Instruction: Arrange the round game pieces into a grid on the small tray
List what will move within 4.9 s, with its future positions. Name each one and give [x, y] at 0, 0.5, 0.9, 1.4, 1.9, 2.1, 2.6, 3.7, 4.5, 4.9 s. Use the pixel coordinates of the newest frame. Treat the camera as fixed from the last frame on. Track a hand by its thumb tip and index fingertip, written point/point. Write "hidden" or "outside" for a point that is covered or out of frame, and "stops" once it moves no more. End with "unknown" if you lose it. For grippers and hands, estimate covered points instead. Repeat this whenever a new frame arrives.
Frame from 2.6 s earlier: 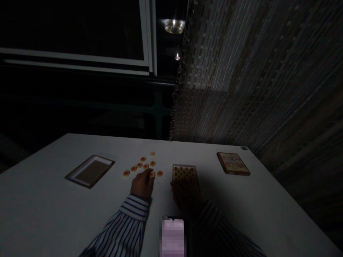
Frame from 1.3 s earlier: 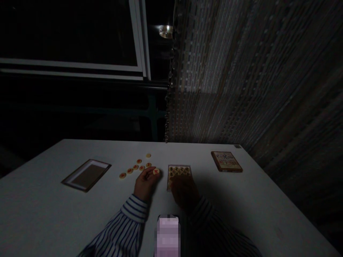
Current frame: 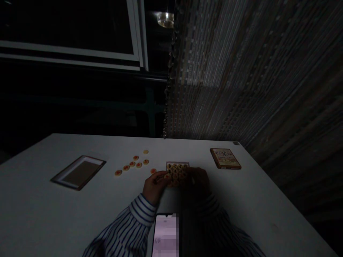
left hand: [171, 177]/[168, 174] [169, 177]/[168, 174] [170, 177]/[169, 174] [174, 179]/[174, 176] [173, 180]/[173, 177] [170, 177]/[170, 175] [163, 175]/[164, 174] stops
right hand: [187, 175]/[185, 171] [186, 175]/[183, 173] [180, 181]/[177, 176] [177, 183]/[174, 178] [177, 183]/[175, 179] [181, 179]/[179, 177] [189, 172]/[188, 168] [189, 174]/[189, 173] stops

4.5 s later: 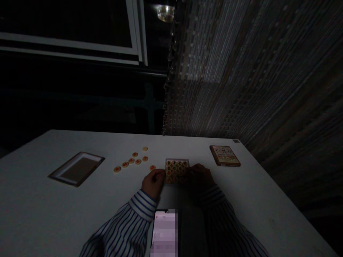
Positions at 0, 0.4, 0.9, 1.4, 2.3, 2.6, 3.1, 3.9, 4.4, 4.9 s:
left hand: [164, 173]/[164, 172] [164, 174]/[165, 172] [164, 174]/[165, 172] [164, 174]/[165, 173] [165, 174]/[165, 173] [164, 174]/[165, 173] [164, 174]/[164, 172] [144, 178]/[145, 178] [126, 165]/[127, 165] [119, 170]/[119, 167]
right hand: [188, 173]/[187, 172] [188, 173]/[187, 171] [188, 173]/[188, 172] [188, 173]/[187, 172] [196, 169]/[191, 166] [196, 167]/[193, 165] [197, 167]/[193, 164] [187, 162]/[182, 159] [152, 165]/[146, 161] [137, 172]/[133, 166]

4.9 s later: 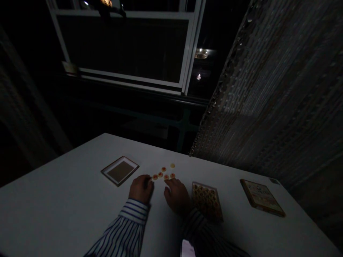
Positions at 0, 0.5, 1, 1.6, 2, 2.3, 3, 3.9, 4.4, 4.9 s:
round wooden game piece with red character: hidden hidden [149, 181] [151, 179] [152, 181] [153, 182] [159, 184] [179, 189] [186, 188] [189, 195]
left hand: [150, 181]/[150, 178] [150, 182]/[148, 175] [150, 181]/[148, 175] [152, 179]/[150, 175] [154, 181]/[152, 176] [156, 183]/[154, 177] [162, 186]/[159, 180] [182, 191]/[179, 185] [189, 190]/[186, 185] [190, 197]/[188, 190]
right hand: [167, 188]/[164, 181] [165, 194]/[162, 186] [165, 194]/[162, 187] [167, 192]/[164, 185] [167, 191]/[163, 184] [167, 189]/[164, 182] [179, 188]/[175, 180] [195, 193]/[189, 186] [197, 193]/[193, 189] unknown

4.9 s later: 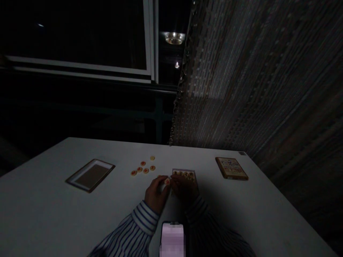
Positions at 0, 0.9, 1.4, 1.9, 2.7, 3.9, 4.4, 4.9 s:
round wooden game piece with red character: [167, 182] [168, 182] [167, 181] [169, 181] [170, 182] [193, 171] [194, 173] [193, 174]
left hand: [168, 184]/[167, 178] [167, 183]/[166, 180] [166, 181]/[162, 179] [167, 182]/[163, 180] [167, 183]/[166, 180] [171, 189]/[171, 185] stops

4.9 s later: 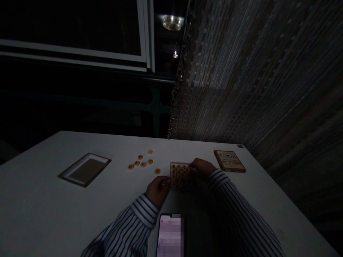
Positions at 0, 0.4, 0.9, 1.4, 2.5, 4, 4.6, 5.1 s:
left hand: [169, 182]/[169, 179] [169, 183]/[169, 180] [169, 183]/[170, 180] [169, 183]/[170, 181] [169, 183]/[170, 180] [170, 189]/[172, 179] [170, 190]/[173, 180] [170, 186]/[171, 180]

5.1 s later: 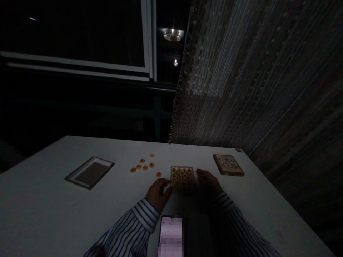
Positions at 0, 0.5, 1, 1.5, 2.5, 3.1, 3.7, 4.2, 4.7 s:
round wooden game piece with red character: [139, 167] [139, 167] [139, 167] [139, 167] [138, 166] [138, 165] [147, 168] [159, 170] [171, 170]
left hand: [171, 188]/[171, 183] [151, 169]/[151, 170] [139, 165]/[139, 163] [140, 169]/[139, 162] [140, 166]/[138, 161] [141, 166]/[138, 162] [149, 169]/[146, 164] [161, 172]/[160, 166] [171, 173]/[171, 167]
right hand: [201, 177]/[196, 171] [187, 169]/[183, 166] [155, 175]/[152, 171] [148, 178]/[146, 175] [149, 179]/[146, 175] [150, 178]/[147, 175] [160, 173]/[157, 170] [170, 170]/[168, 171] [174, 170]/[172, 169]

